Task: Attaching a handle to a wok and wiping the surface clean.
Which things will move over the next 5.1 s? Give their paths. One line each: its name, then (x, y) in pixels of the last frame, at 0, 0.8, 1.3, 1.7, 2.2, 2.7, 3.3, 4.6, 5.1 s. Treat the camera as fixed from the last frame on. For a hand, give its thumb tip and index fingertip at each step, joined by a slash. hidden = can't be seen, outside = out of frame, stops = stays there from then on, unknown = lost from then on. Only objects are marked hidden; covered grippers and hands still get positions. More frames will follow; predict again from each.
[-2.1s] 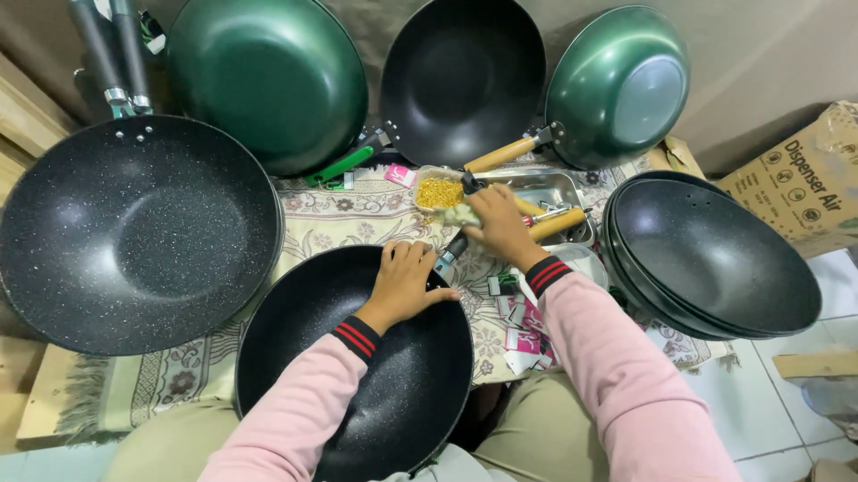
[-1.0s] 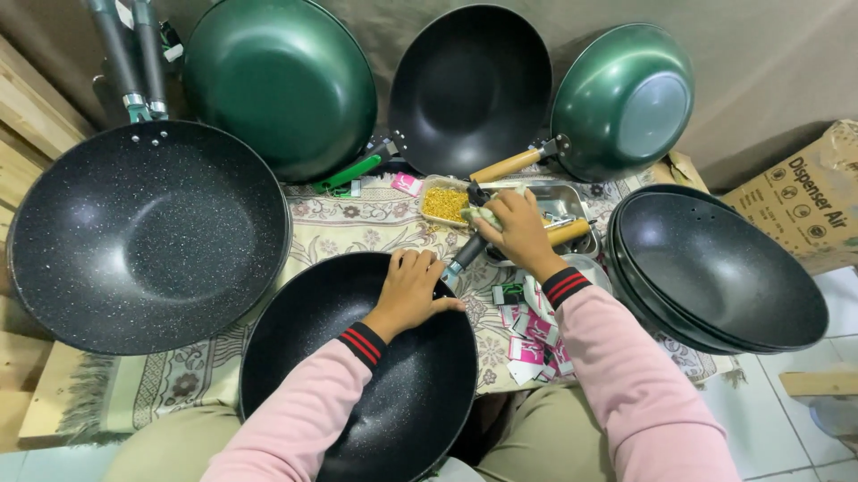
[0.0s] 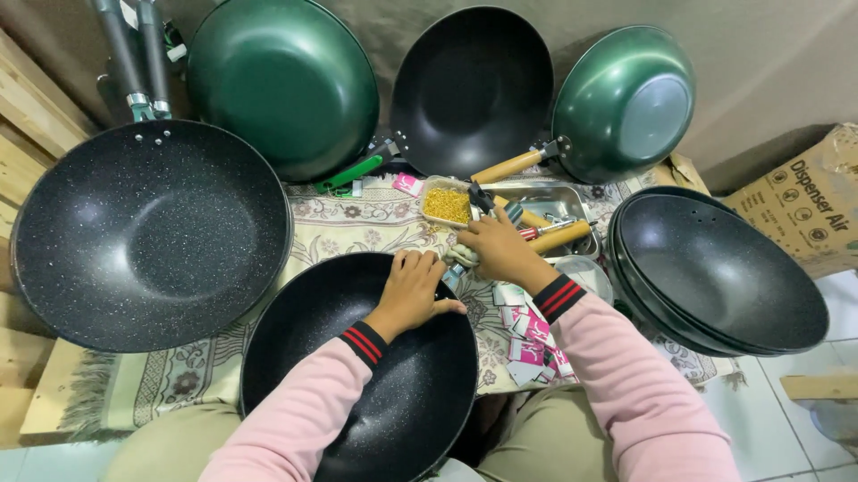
green wok with black interior and gray-green handle: (359, 371) (402, 294) (403, 294) (400, 294) (395, 288) stops
pale green patterned cloth: (464, 252) (507, 220) (496, 203) (420, 257) (397, 227) (370, 343) (381, 235) (434, 339) (354, 343)
left hand: (462, 310)/(440, 275) (360, 282)/(351, 227) (347, 259)/(331, 217) (340, 251)/(329, 216) (339, 251)/(326, 209) (340, 249)/(326, 211) (339, 250)/(326, 210) (329, 253)/(325, 214) (329, 250)/(323, 214)
right hand: (481, 267)/(462, 243) (521, 232)/(513, 213) (501, 222)/(487, 188) (406, 306)/(415, 248) (398, 253)/(384, 211) (388, 359)/(355, 337) (383, 241)/(388, 223) (449, 338)/(440, 322) (351, 346)/(347, 331)

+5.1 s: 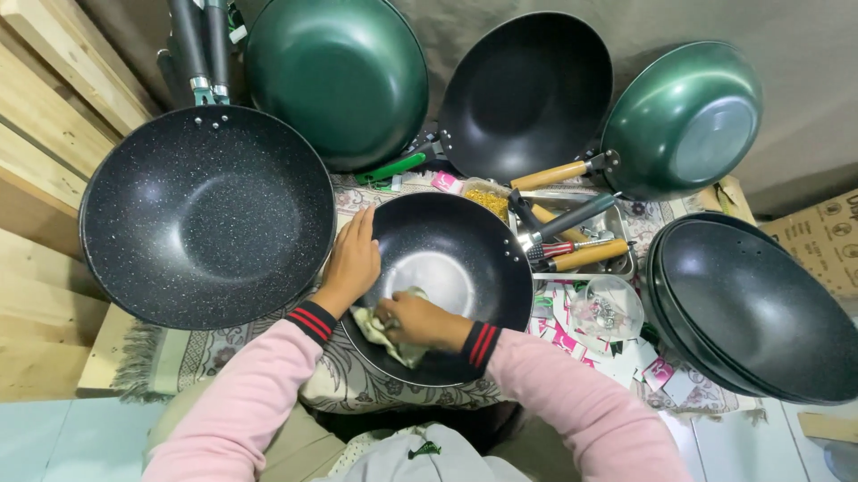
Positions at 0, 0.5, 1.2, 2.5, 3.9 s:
pale green patterned cloth: (390, 332) (389, 240) (472, 270) (375, 332) (481, 286)
right hand: (387, 335)/(384, 319) (383, 243)/(394, 229) (479, 279)/(471, 266) (364, 329)/(366, 310) (488, 287)/(483, 282)

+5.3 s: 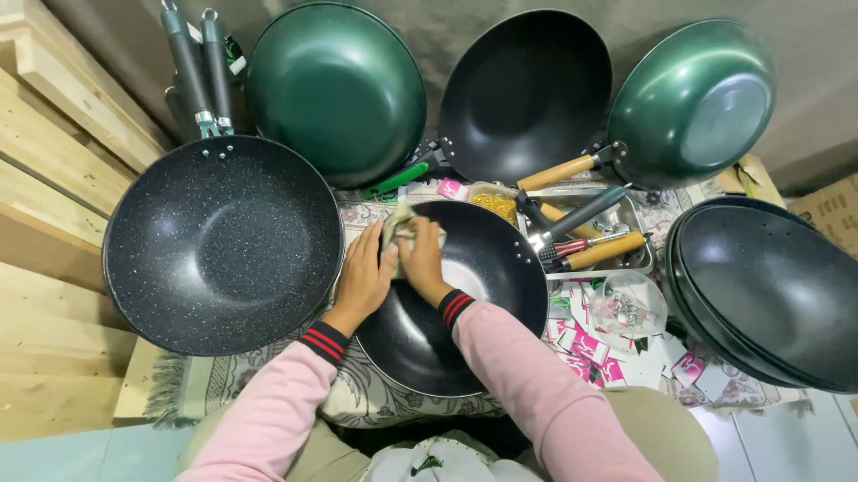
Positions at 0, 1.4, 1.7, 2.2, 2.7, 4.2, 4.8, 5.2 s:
green wok with black interior and gray-green handle: (446, 299) (448, 294) (449, 295) (458, 320) (461, 319) (414, 264) (418, 261) (430, 267)
pale green patterned cloth: (404, 233) (565, 216) (573, 215) (600, 198) (505, 182) (464, 226) (559, 389) (505, 166)
left hand: (394, 249)/(380, 222) (406, 253)/(386, 218) (407, 258)/(388, 221) (437, 275)/(429, 249) (492, 356)/(497, 292) (380, 221)/(396, 218) (385, 224)/(393, 245) (399, 237)/(420, 228)
right hand: (398, 241)/(409, 224) (576, 212)/(590, 214) (581, 198)/(596, 201) (613, 186)/(622, 161) (510, 157)/(537, 124) (456, 241)/(462, 236) (540, 408)/(505, 392) (520, 151)/(509, 142)

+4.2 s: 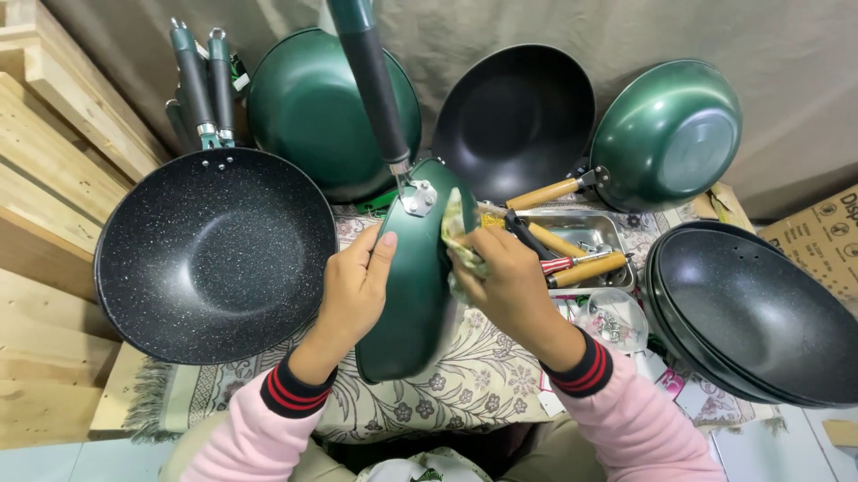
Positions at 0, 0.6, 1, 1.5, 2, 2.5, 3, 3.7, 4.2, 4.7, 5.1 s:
green wok with black interior and gray-green handle: (413, 278) (418, 275) (429, 281) (429, 291) (422, 296) (432, 286) (420, 301) (419, 309) (437, 306) (424, 296) (432, 288)
pale green patterned cloth: (461, 244) (552, 396) (500, 188) (487, 204) (464, 220) (501, 206) (464, 233) (470, 236) (499, 77) (455, 185) (509, 188)
left hand: (383, 237)/(397, 235) (388, 240)/(394, 260) (400, 252)/(420, 245) (402, 257)/(418, 281) (400, 250)/(413, 283) (401, 254)/(412, 287) (408, 251)/(422, 280) (415, 252)/(412, 287) (421, 277)/(405, 297) (408, 252)/(407, 277) (404, 255)/(418, 274)
right hand: (453, 257)/(460, 253) (535, 413)/(501, 399) (514, 175)/(503, 167) (498, 191)/(490, 180) (450, 226)/(449, 200) (500, 185)/(490, 179) (448, 237)/(446, 219) (473, 233)/(471, 217) (477, 58)/(491, 38) (456, 208)/(448, 191) (520, 217)/(507, 186)

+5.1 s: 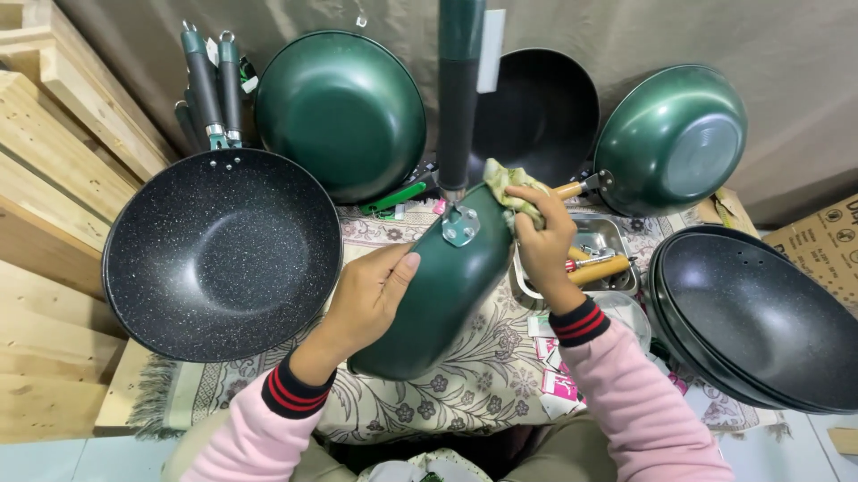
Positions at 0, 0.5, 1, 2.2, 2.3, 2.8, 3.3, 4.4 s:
green wok with black interior and gray-green handle: (436, 288) (418, 288) (418, 282) (413, 296) (417, 290) (423, 292) (423, 293) (428, 283)
pale green patterned cloth: (513, 190) (471, 221) (476, 211) (436, 243) (458, 230) (474, 220) (474, 217) (498, 210)
left hand: (409, 255)/(422, 274) (384, 244)/(410, 231) (383, 249)/(406, 237) (391, 250)/(421, 245) (385, 257)/(411, 252) (393, 257)/(422, 263) (391, 257)/(421, 256) (383, 254)/(406, 249)
right hand: (524, 218)/(511, 188) (471, 261)/(464, 235) (482, 225)/(474, 208) (439, 268)/(431, 256) (466, 242)/(460, 232) (455, 241)/(456, 212) (465, 228)/(464, 214) (497, 198)/(487, 194)

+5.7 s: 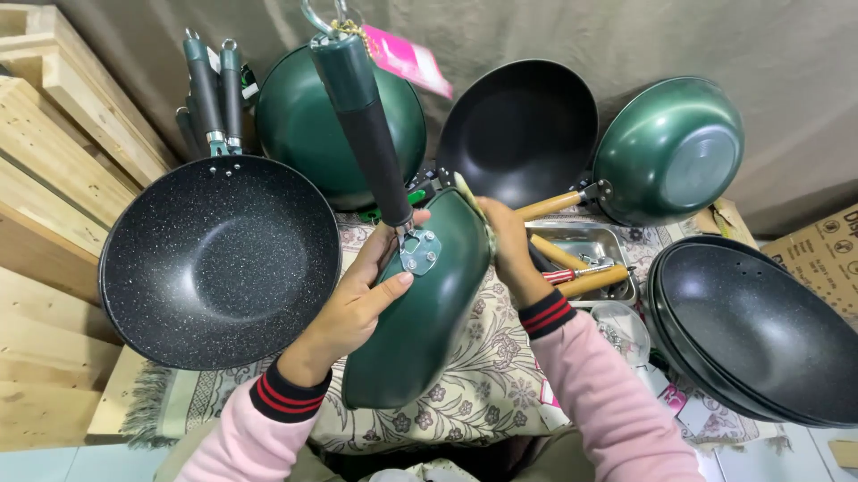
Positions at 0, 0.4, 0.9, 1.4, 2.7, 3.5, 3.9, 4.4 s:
green wok with black interior and gray-green handle: (424, 300) (408, 299) (414, 297) (406, 280) (397, 283) (398, 299) (410, 295) (400, 301)
pale green patterned cloth: (477, 212) (449, 212) (468, 213) (396, 322) (400, 296) (429, 274) (455, 201) (424, 271)
left hand: (410, 271)/(407, 204) (393, 254)/(369, 187) (397, 256)/(375, 189) (369, 240)/(358, 183) (367, 235)/(352, 181) (379, 240)/(365, 183) (385, 250)/(372, 188) (384, 247)/(377, 188)
right hand: (479, 199)/(466, 199) (456, 218)/(445, 199) (475, 208)/(463, 201) (395, 360)/(376, 346) (412, 315)/(396, 281) (439, 295)/(428, 255) (459, 194)/(448, 188) (441, 288)/(423, 252)

